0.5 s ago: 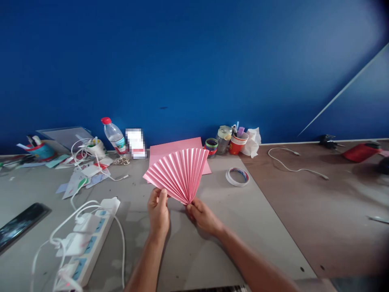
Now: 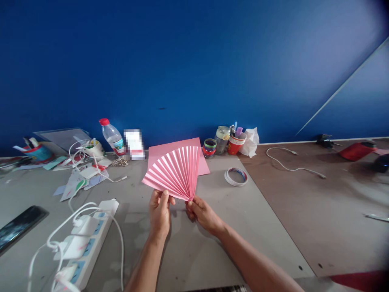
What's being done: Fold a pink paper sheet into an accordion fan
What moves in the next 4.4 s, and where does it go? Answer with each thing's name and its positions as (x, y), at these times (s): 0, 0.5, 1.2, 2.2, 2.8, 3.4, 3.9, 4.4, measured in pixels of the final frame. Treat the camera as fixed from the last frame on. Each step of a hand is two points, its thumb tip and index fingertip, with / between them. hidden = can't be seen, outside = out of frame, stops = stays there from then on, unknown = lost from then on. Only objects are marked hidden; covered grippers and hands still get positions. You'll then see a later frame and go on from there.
pink pleated paper fan: (176, 171) (176, 170) (180, 172) (183, 171) (186, 171) (190, 170) (193, 167) (189, 169)
left hand: (168, 190)/(167, 196) (169, 190)/(168, 195) (184, 196)/(183, 199) (190, 199)/(190, 201) (190, 199)/(189, 203) (193, 199)/(191, 202) (194, 197)/(193, 197) (197, 200)/(198, 202)
right hand: (187, 201)/(191, 207) (188, 200)/(192, 205) (187, 204)/(190, 211) (194, 196)/(191, 208) (199, 194)/(192, 211) (201, 196)/(192, 210) (205, 192)/(196, 206) (205, 194)/(195, 208)

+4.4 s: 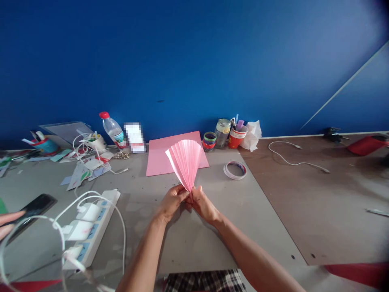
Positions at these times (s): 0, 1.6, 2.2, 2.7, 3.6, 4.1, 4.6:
pink pleated paper fan: (185, 161) (178, 160) (178, 158) (170, 157) (175, 158) (175, 158) (172, 156)
left hand: (192, 191)/(194, 193) (187, 186)/(190, 188) (185, 186)/(190, 190) (182, 184)/(183, 185) stops
right hand: (200, 186)/(191, 199) (187, 190)/(184, 198) (186, 193)/(185, 202) (187, 193)/(182, 192) (184, 196)/(182, 197) (188, 196)/(185, 203) (193, 194)/(190, 198)

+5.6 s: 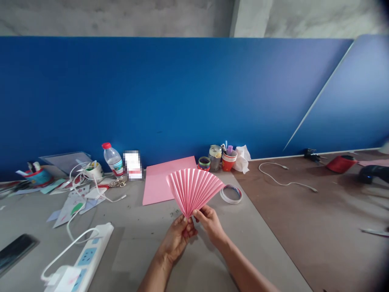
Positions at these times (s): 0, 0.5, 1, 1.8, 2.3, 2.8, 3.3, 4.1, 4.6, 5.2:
pink pleated paper fan: (193, 189) (195, 189) (198, 189) (189, 190) (171, 184) (205, 191) (198, 194) (200, 194) (189, 187) (196, 192)
left hand: (188, 216)/(190, 222) (187, 216)/(189, 222) (187, 216)/(191, 221) (172, 209)/(176, 211) (176, 210)/(180, 210) (198, 224)/(199, 223) (187, 219)/(188, 217) (183, 218)/(184, 214) (180, 216)/(180, 208) (182, 215)/(182, 203)
right hand: (193, 210)/(194, 215) (193, 210)/(194, 216) (206, 200)/(207, 205) (197, 207)/(197, 211) (199, 205)/(196, 204) (194, 215)/(191, 210) (191, 227)/(185, 215) (198, 213)/(193, 210) (210, 201)/(205, 196) (196, 207)/(193, 209)

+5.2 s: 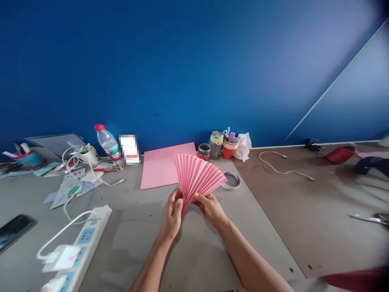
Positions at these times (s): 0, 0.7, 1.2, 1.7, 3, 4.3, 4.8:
pink pleated paper fan: (196, 178) (198, 182) (196, 185) (198, 183) (198, 181) (202, 186) (204, 185)
left hand: (180, 200)/(180, 188) (184, 203)/(184, 192) (183, 203)/(188, 200) (186, 205)/(182, 189) (185, 205)/(188, 191) (188, 207)/(190, 194) (188, 205)/(191, 200)
right hand: (195, 193)/(191, 194) (188, 199)/(187, 198) (187, 199)/(186, 201) (188, 198)/(186, 199) (193, 192)/(188, 198) (198, 201)/(196, 198) (199, 199)/(194, 193)

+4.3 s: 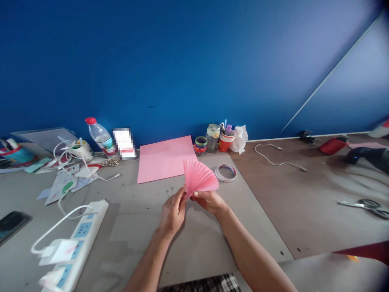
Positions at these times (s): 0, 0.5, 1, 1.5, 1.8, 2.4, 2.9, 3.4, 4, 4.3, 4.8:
pink pleated paper fan: (198, 178) (200, 177) (200, 178) (197, 179) (197, 179) (197, 179) (197, 179) (188, 175) (190, 176) stops
left hand: (184, 199)/(186, 187) (184, 197)/(187, 192) (183, 196)/(186, 197) (182, 196)/(184, 195) (181, 196)/(184, 195) (181, 196)/(184, 194) (181, 196)/(184, 195) (175, 194)/(177, 191) stops
right hand: (194, 193)/(192, 190) (194, 191)/(190, 186) (193, 192)/(189, 184) (187, 198)/(182, 190) (186, 197)/(182, 189) (186, 197)/(182, 189) (186, 197)/(182, 191) (194, 188)/(195, 174) (210, 178)/(225, 159) stops

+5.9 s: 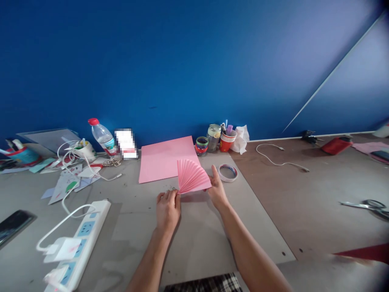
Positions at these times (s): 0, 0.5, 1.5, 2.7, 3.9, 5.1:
left hand: (177, 194)/(180, 192) (178, 195)/(179, 192) (179, 196)/(182, 193) (185, 199)/(189, 191) (180, 195)/(183, 191) (185, 198)/(190, 195)
right hand: (202, 183)/(212, 163) (202, 184)/(209, 165) (187, 199)/(189, 201) (190, 194)/(190, 193) (186, 192)/(188, 197) (189, 190)/(192, 195)

